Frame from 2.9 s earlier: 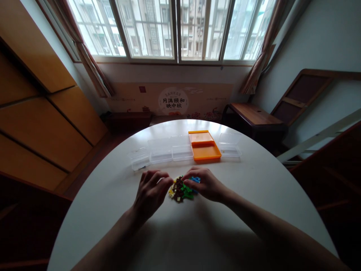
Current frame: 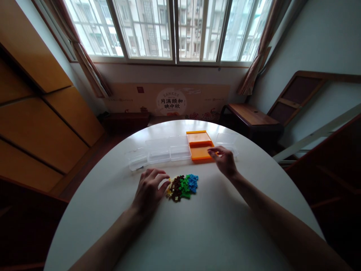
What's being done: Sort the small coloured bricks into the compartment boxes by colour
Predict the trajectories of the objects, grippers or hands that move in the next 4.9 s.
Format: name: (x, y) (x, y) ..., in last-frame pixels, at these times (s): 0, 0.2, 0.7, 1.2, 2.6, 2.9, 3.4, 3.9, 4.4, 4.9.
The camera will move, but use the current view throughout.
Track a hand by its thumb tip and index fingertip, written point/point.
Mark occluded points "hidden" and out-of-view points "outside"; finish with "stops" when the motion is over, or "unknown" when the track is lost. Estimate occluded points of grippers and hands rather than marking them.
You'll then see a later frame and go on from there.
small yellow brick: (209, 151) (226, 146) hidden hidden hidden hidden hidden hidden hidden hidden
small yellow brick: hidden hidden (170, 182) (168, 182) (216, 148) (228, 144) hidden hidden hidden hidden
small yellow brick: hidden hidden hidden hidden hidden hidden (170, 183) (168, 180) (179, 185) (185, 177)
left hand: (168, 180)/(169, 179) (167, 180)/(169, 179) (168, 181)/(171, 180) (166, 180)/(167, 182) (171, 182)/(171, 184) (167, 180)/(168, 180) (166, 182)/(169, 181) (167, 179)/(168, 180) (175, 188)/(179, 188) (170, 180)/(172, 177)
right hand: (209, 152)/(207, 152) (226, 145)/(225, 144) (224, 147)/(221, 145) (212, 153)/(208, 152) (214, 148)/(215, 148) (229, 144)/(228, 142) (224, 145)/(222, 143) (203, 158)/(200, 157) (180, 189)/(178, 190) (186, 179)/(184, 179)

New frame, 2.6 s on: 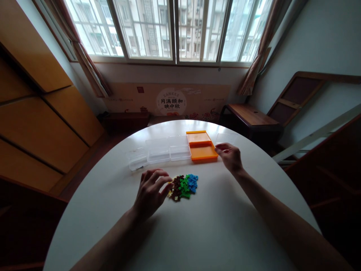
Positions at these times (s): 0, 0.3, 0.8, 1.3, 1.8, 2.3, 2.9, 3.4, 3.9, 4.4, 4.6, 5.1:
small yellow brick: (216, 148) (228, 144) hidden hidden hidden hidden hidden hidden hidden hidden hidden hidden
small yellow brick: hidden hidden (170, 182) (168, 180) (179, 185) (185, 177) (229, 146) hidden hidden hidden hidden hidden
left hand: (171, 182)/(171, 183) (167, 179)/(168, 179) (166, 181)/(169, 181) (167, 179)/(168, 180) (175, 187)/(179, 187) (170, 180)/(172, 177) (169, 181)/(170, 176) (167, 183)/(170, 183) (169, 183)/(170, 185) (173, 184)/(175, 185) (174, 185)/(176, 185) (177, 187)/(175, 188)
right hand: (214, 148)/(215, 148) (229, 144)/(228, 142) (223, 145)/(222, 143) (203, 158)/(200, 157) (180, 188)/(178, 190) (186, 178)/(184, 179) (229, 145)/(229, 145) (224, 148)/(222, 147) (211, 153)/(208, 152) (179, 187)/(174, 187) (179, 188)/(174, 188) (178, 189)/(177, 189)

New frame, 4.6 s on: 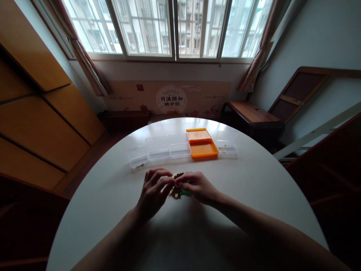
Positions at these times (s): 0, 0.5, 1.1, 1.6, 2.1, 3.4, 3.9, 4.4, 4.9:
small yellow brick: (175, 181) (174, 184) (202, 158) (227, 144) hidden hidden hidden hidden hidden
small yellow brick: hidden hidden hidden hidden hidden (172, 183) (172, 181) (179, 182) (183, 177)
left hand: (173, 182)/(175, 183) (175, 184)/(173, 186) (170, 179)/(167, 182) (169, 180)/(168, 180) (164, 182)/(170, 182) (170, 186)/(171, 187) (171, 181)/(172, 184) (177, 184)/(179, 185) (177, 184)/(176, 183)
right hand: (177, 186)/(172, 185) (176, 187)/(175, 187) (202, 157)/(201, 157) (227, 143)/(226, 142) (221, 146)/(219, 144) (203, 159)/(199, 159) (189, 175)/(185, 176) (180, 186)/(178, 187) (184, 180)/(182, 180)

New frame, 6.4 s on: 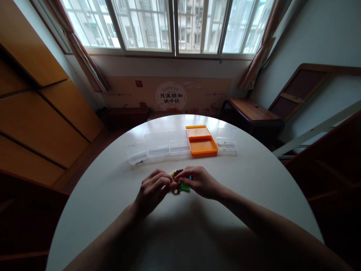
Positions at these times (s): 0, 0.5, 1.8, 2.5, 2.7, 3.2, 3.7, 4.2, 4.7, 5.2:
small blue brick: hidden hidden (196, 171) (197, 170) (195, 165) (189, 166) (186, 165) (141, 147) (129, 144) (131, 149)
left hand: (174, 184)/(171, 189) (176, 188)/(174, 193) (174, 182)/(172, 181) (173, 180)/(171, 181) (173, 177)/(172, 178) (184, 173)/(182, 171) (188, 168)/(187, 168) (141, 146)/(141, 146) (128, 144)/(126, 145) (159, 156)/(158, 157)
right hand: (179, 181)/(174, 182) (177, 187)/(175, 190) (208, 154)/(206, 151) (199, 169)/(197, 171) (196, 165)/(195, 167) (188, 165)/(188, 168) (186, 165)/(186, 169) (195, 164)/(194, 163) (198, 171)/(194, 167) (197, 171)/(194, 172)

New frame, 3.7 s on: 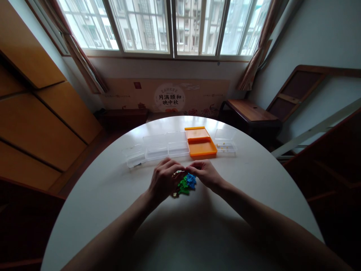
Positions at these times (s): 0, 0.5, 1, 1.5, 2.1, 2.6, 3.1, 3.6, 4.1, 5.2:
small blue brick: (186, 169) (139, 151) (126, 148) (129, 153) (132, 160) stops
small blue brick: hidden hidden (195, 175) (194, 174) (185, 173) (183, 174) (136, 149) (138, 160) stops
small blue brick: hidden hidden hidden hidden hidden hidden hidden hidden (193, 172) (183, 174)
left hand: (187, 172)/(186, 172) (140, 149)/(139, 149) (126, 147)/(124, 149) (158, 160)/(157, 161) (179, 178)/(181, 175) (180, 181)/(185, 178) (137, 149)/(135, 149) (131, 148)/(130, 148) (153, 158)/(153, 157) (181, 180)/(185, 177)
right hand: (185, 169)/(185, 172) (194, 167)/(194, 166) (197, 174)/(194, 170) (196, 174)/(194, 175) (186, 175)/(187, 176) (182, 178)/(184, 179) (192, 169)/(191, 167) (196, 168)/(194, 166) (195, 174)/(188, 172) (182, 175)/(184, 180)

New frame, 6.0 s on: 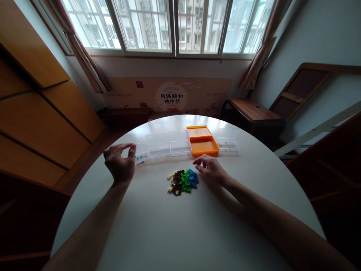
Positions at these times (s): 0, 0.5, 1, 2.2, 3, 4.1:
small blue brick: (135, 145) (135, 152) (135, 159) stops
small blue brick: hidden (195, 171) (192, 170) (164, 156) hidden (138, 157)
small blue brick: hidden hidden hidden hidden (195, 170) (185, 171)
left hand: (135, 145)/(133, 145) (151, 152)/(150, 151) (172, 167)/(172, 165) (162, 158)/(161, 158) (147, 151)/(146, 150) (183, 179)/(186, 176)
right hand: (197, 166)/(193, 164) (198, 173)/(193, 172) (193, 172)/(191, 172) (192, 170)/(191, 168) (198, 172)/(194, 171) (184, 173)/(186, 178)

